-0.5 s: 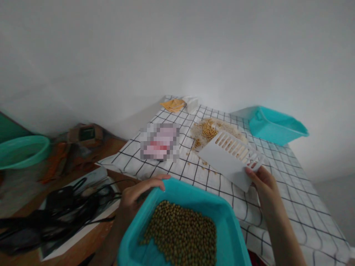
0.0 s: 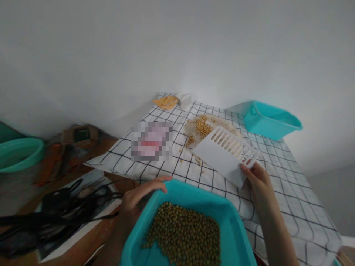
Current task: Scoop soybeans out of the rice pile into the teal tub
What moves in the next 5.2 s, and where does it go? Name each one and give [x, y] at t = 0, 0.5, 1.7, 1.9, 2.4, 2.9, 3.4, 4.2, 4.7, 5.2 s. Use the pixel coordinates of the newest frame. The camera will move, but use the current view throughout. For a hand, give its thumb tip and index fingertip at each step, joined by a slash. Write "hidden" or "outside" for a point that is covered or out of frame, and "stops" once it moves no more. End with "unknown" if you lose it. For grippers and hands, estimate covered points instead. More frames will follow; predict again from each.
white slotted plastic scraper: [226, 154] [226, 154] [218, 163] [217, 164] [236, 161] [249, 183] [247, 177] [232, 167] [216, 166] [209, 169]
teal tub with soybeans: [186, 230] [184, 230] [185, 230] [185, 231] [194, 234] [199, 235] [197, 235] [192, 233] [183, 232] [175, 230]
left hand: [158, 195]/[165, 196] [158, 196]/[164, 194] [158, 195]/[165, 193] [159, 194]/[164, 194] [164, 197]/[171, 196] [171, 197]/[177, 194] [166, 196]/[175, 195] [162, 197]/[169, 197] unknown
right hand: [239, 164]/[236, 159] [241, 163]/[237, 160] [236, 169]/[231, 164] [235, 169]/[231, 164] [252, 172]/[248, 167] [270, 188]/[262, 184] [265, 182]/[257, 179] [251, 173]/[247, 174] [233, 170]/[228, 168] [225, 171]/[220, 167]

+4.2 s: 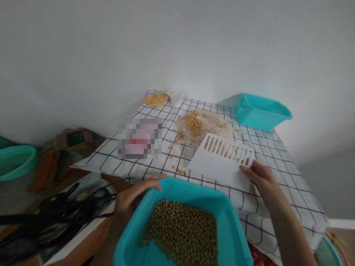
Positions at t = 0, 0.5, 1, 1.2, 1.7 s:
white slotted plastic scraper: [223, 160] [207, 160] [199, 163] [201, 160] [205, 153]
teal tub with soybeans: [182, 227] [174, 226] [166, 225] stops
right hand: [240, 164]/[238, 166] [223, 163]/[219, 162] [214, 165]/[210, 161] [218, 162]/[214, 159] [221, 156]/[218, 154]

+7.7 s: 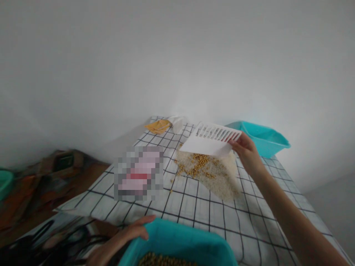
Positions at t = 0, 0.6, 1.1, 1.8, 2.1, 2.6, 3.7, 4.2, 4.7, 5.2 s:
white slotted plastic scraper: [211, 140] [225, 159] [227, 165] [229, 182] [227, 186] [219, 189] [202, 201] [222, 180] [228, 181] [230, 184]
teal tub with soybeans: hidden hidden [167, 256] outside outside outside outside outside outside outside
right hand: [228, 140]/[227, 137] [241, 162]/[239, 160] [244, 173]/[243, 169] [249, 190]/[248, 186] [246, 191]/[245, 184] [238, 190]/[236, 183] [219, 195]/[217, 190] [241, 182]/[241, 177] [246, 183]/[245, 177] [251, 188]/[250, 181]

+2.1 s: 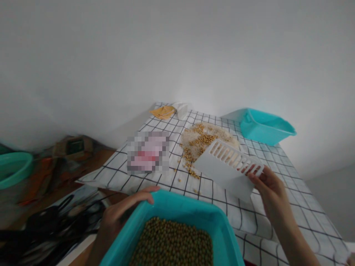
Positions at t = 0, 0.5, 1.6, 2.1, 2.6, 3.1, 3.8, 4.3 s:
white slotted plastic scraper: [229, 168] [221, 170] [205, 180] [225, 162] [231, 164] [232, 167] [237, 165] [236, 169]
teal tub with soybeans: [175, 236] [173, 238] [173, 243] [173, 243] [174, 240] [175, 239] [181, 238] [180, 239]
left hand: [142, 208]/[151, 203] [141, 209]/[151, 206] [138, 206]/[151, 204] [140, 206]/[151, 204] [144, 208]/[152, 205] [144, 209]/[152, 205] [152, 212]/[159, 206] [150, 211]/[158, 206]
right hand: [247, 172]/[246, 167] [239, 171]/[238, 166] [222, 174]/[220, 171] [243, 164]/[243, 160] [247, 166]/[247, 161] [252, 170]/[251, 164] [255, 169]/[255, 165] [256, 173]/[255, 167]

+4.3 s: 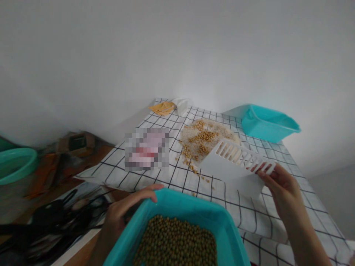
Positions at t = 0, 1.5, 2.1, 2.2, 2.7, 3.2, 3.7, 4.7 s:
white slotted plastic scraper: [237, 166] [224, 185] [229, 178] [231, 174] [226, 181] [239, 176] [236, 174] [233, 172]
teal tub with soybeans: [177, 236] [187, 241] stops
left hand: [148, 207]/[156, 203] [158, 207]/[165, 205] [156, 208]/[164, 206] [156, 208]/[165, 205] [159, 209]/[166, 205] stops
right hand: [257, 171]/[256, 165] [242, 179]/[238, 176] [250, 176]/[244, 171] [251, 174]/[246, 169] [247, 178]/[244, 175] [259, 175]/[258, 171] [256, 174]/[255, 169] [252, 172]/[251, 168]

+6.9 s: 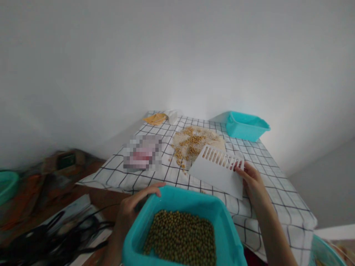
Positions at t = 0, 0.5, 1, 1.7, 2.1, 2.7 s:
white slotted plastic scraper: [217, 170] [216, 170] [214, 171] [215, 167] [216, 167] [210, 179]
right hand: [234, 166]/[232, 165] [233, 167]/[231, 165] [232, 168]/[229, 166] [232, 165]/[230, 164] [232, 166]/[230, 164] [225, 171]/[221, 171]

